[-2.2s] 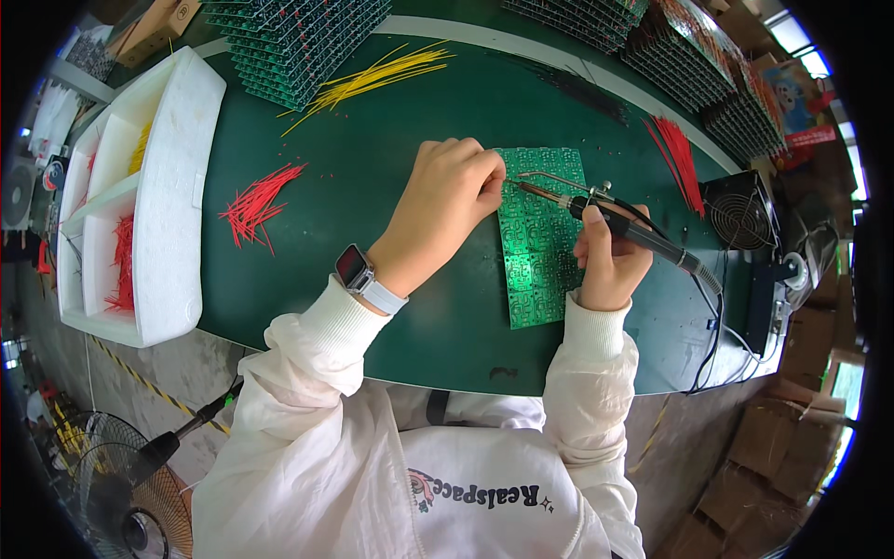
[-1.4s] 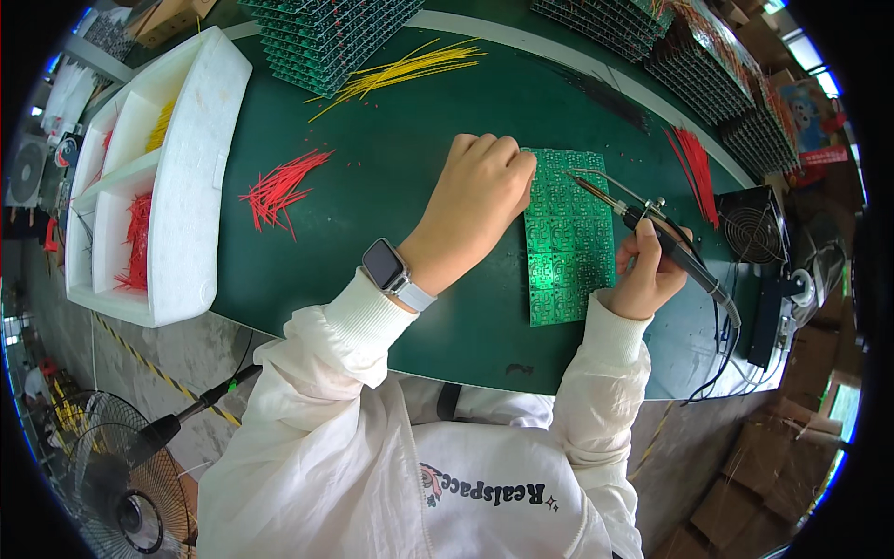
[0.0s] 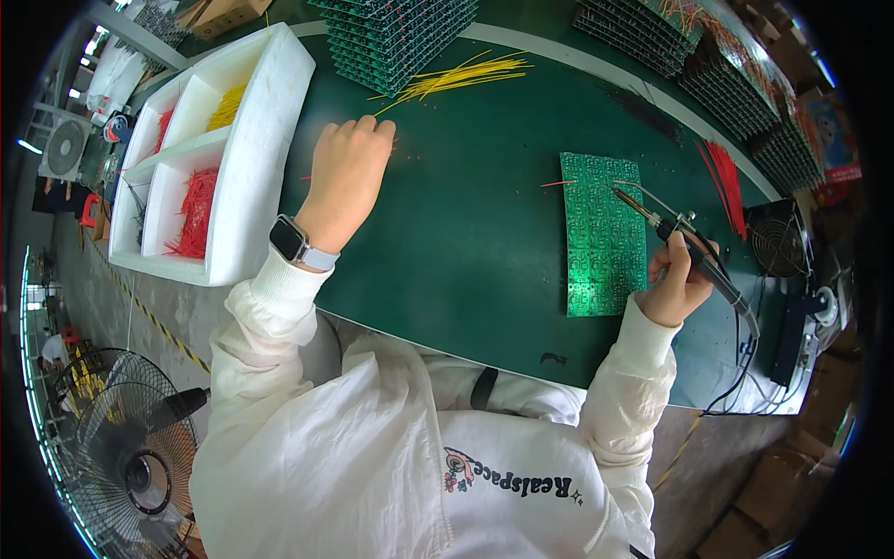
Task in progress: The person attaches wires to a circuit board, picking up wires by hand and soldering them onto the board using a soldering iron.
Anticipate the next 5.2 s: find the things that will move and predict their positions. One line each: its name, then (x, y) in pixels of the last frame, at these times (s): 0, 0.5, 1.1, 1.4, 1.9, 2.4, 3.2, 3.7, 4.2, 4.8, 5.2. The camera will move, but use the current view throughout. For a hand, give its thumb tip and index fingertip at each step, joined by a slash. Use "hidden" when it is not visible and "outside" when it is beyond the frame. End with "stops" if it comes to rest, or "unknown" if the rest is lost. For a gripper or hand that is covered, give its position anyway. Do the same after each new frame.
soldering iron with solder feeder: (682, 245) (683, 241) (682, 242) (683, 242) (684, 243) (691, 245) (691, 245) (682, 261) (665, 264) (660, 262) (658, 262)
short red wire: hidden (437, 130) (437, 130) (445, 132) (458, 136) hidden hidden hidden (580, 209) stops
left hand: (377, 150)/(378, 146) (454, 190)/(463, 174) (382, 149)/(389, 143) (421, 131)/(426, 125) (461, 130)/(458, 127) (518, 188)/(517, 187) (533, 290)/(531, 280) (564, 214)/(567, 207) stops
right hand: (675, 232)/(680, 237) (677, 232)/(680, 236) (679, 234)/(678, 233) (677, 233)/(680, 237) (678, 234)/(681, 238) (685, 233)/(685, 237) (686, 234)/(685, 236) (669, 243)/(674, 247) (651, 252)/(658, 255) stops

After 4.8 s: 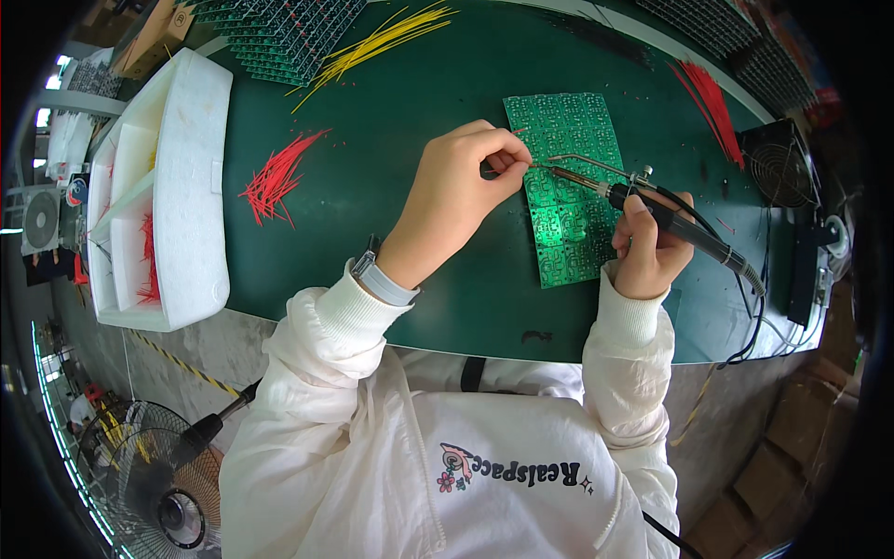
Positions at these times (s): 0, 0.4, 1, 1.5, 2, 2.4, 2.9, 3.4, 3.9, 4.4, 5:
soldering iron with solder feeder: (647, 210) (644, 209) (644, 210) (649, 208) (679, 209) (677, 211) (676, 213) (675, 227) (653, 267) (646, 264) (643, 263)
short red wire: (536, 165) (537, 164) (539, 164) (539, 164) (510, 165) stops
short red wire: hidden hidden hidden hidden hidden (330, 129) (332, 123) (331, 89) (437, 138) (541, 203) (540, 203)
left hand: (522, 170)/(524, 160) (523, 170)/(525, 161) (526, 171)/(524, 158) (527, 171)/(524, 160) (476, 154)/(476, 141) (312, 139)/(309, 127) (327, 123)/(324, 118) (336, 102)/(335, 93) (523, 210)/(527, 204) stops
right hand: (628, 199)/(638, 200) (627, 198)/(637, 199) (630, 195)/(641, 199) (634, 198)/(642, 200) (668, 195)/(673, 199) (666, 196)/(670, 196) (663, 198)/(669, 199) (662, 215)/(670, 214) (637, 255)/(650, 253) (628, 253)/(641, 253) (626, 254)/(637, 252)

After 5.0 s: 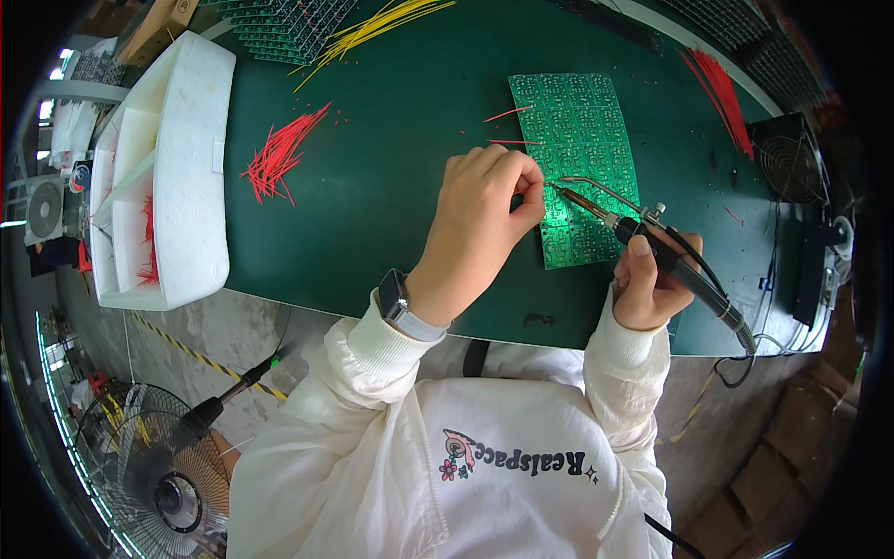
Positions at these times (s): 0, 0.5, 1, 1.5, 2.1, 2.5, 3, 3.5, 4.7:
soldering iron with solder feeder: (651, 247) (678, 245) (675, 241) (666, 291) (657, 288) (654, 287) (653, 287) (682, 288) (677, 283)
short red wire: (546, 183) (538, 185) (528, 187) stops
short red wire: hidden hidden (324, 109) (556, 227) (557, 225) (557, 224) (560, 223) (531, 234) (531, 234)
left hand: (529, 194)/(532, 186) (522, 183)/(520, 173) (314, 118)/(308, 118) (525, 229)/(534, 221) (532, 231)/(540, 224) (534, 230)/(541, 225) (535, 229)/(543, 226) (372, 153)/(366, 145) (320, 86)/(318, 80)
right hand: (633, 237)/(645, 237) (672, 231)/(677, 234) (667, 228)/(674, 229) (657, 277)/(665, 280) (641, 276)/(651, 276) (638, 277)/(648, 277) (635, 276)/(648, 277) (674, 275)/(682, 281) (671, 268)/(677, 272)

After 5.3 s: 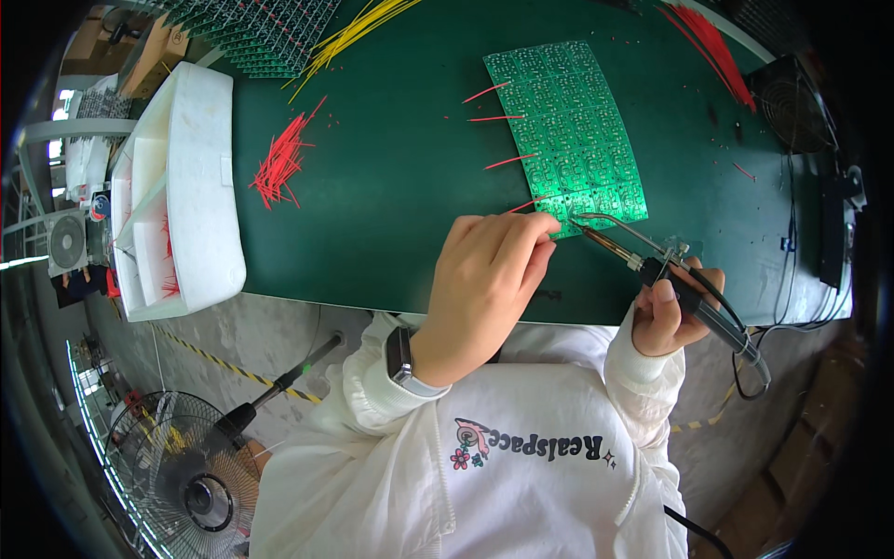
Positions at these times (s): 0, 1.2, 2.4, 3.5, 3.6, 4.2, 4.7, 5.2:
soldering iron with solder feeder: (676, 288) (663, 293) (675, 291) (690, 285) (690, 284) (719, 262) (708, 261) (759, 180)
short red wire: (562, 231) (571, 237) (576, 234) hidden hidden (513, 253) stops
left hand: (542, 247)/(549, 232) (548, 248)/(558, 236) (547, 248)/(564, 231) (548, 247)/(569, 224) (547, 247)/(568, 223) (553, 12)/(552, 3) (620, 14)/(617, 17) (492, 17)/(504, 8)
right hand: (660, 280)/(674, 277) (645, 289)/(663, 284) (661, 281)/(673, 280) (688, 277)/(694, 279) (688, 276)/(693, 278) (708, 242)/(720, 245) (696, 237)/(704, 244) (751, 169)/(754, 175)

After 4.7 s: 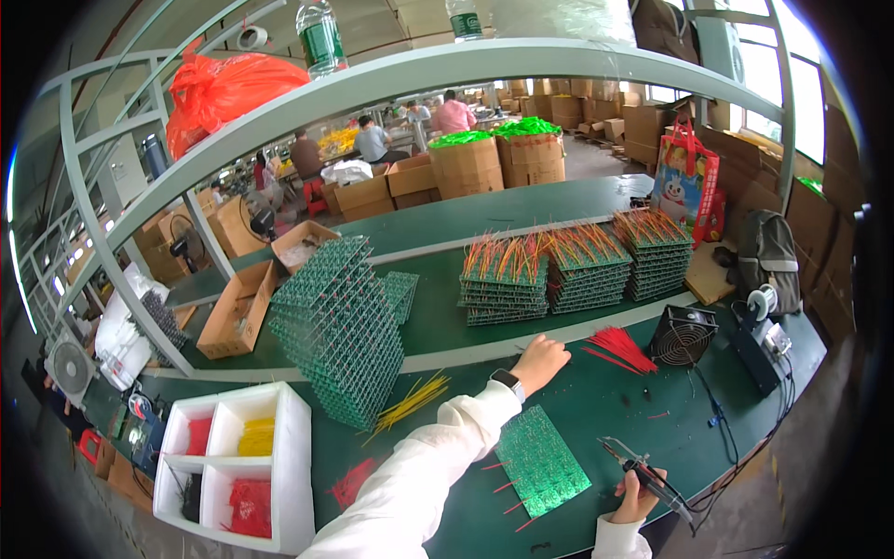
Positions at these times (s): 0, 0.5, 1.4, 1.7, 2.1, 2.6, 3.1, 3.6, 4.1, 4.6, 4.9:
soldering iron with solder feeder: (647, 478) (652, 418) (600, 412) (597, 412) (585, 423) (578, 424) (574, 427) stops
thin black wire: hidden hidden (493, 426) (492, 426) (498, 428) (497, 432) (506, 434) stops
left hand: (560, 360)/(558, 363) (488, 403)/(494, 396) (487, 427)/(480, 427) (487, 431)/(489, 424) (491, 432)/(489, 429) (491, 434)/(490, 431) (496, 442)/(494, 436) stops
right hand: (632, 472)/(642, 471) (643, 418)/(651, 416) (585, 411)/(593, 407) (585, 410)/(592, 405) (571, 421)/(581, 418) (566, 423)/(576, 421) (561, 429)/(568, 425) (558, 429)/(567, 427) stops

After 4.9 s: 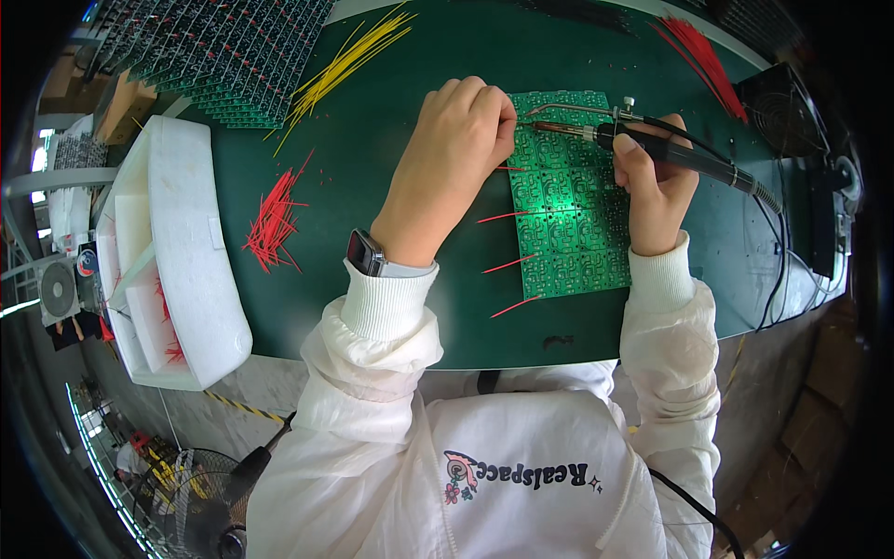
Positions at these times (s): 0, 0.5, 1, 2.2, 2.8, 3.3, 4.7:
soldering iron with solder feeder: (638, 144) (696, 145) (690, 154) (678, 147) (654, 172) (648, 174) (643, 177)
left hand: (500, 130)/(499, 121) (504, 123)/(501, 107) (594, 22)/(592, 17) (576, 24)/(576, 16) (496, 159)/(501, 150) (499, 165)/(507, 156) (503, 165)/(510, 158)
right hand: (613, 140)/(626, 134) (684, 130)/(687, 136) (658, 132)/(668, 136) (651, 127)/(656, 132) (633, 162)/(642, 164) (626, 170)/(636, 161) (620, 176)/(630, 166)

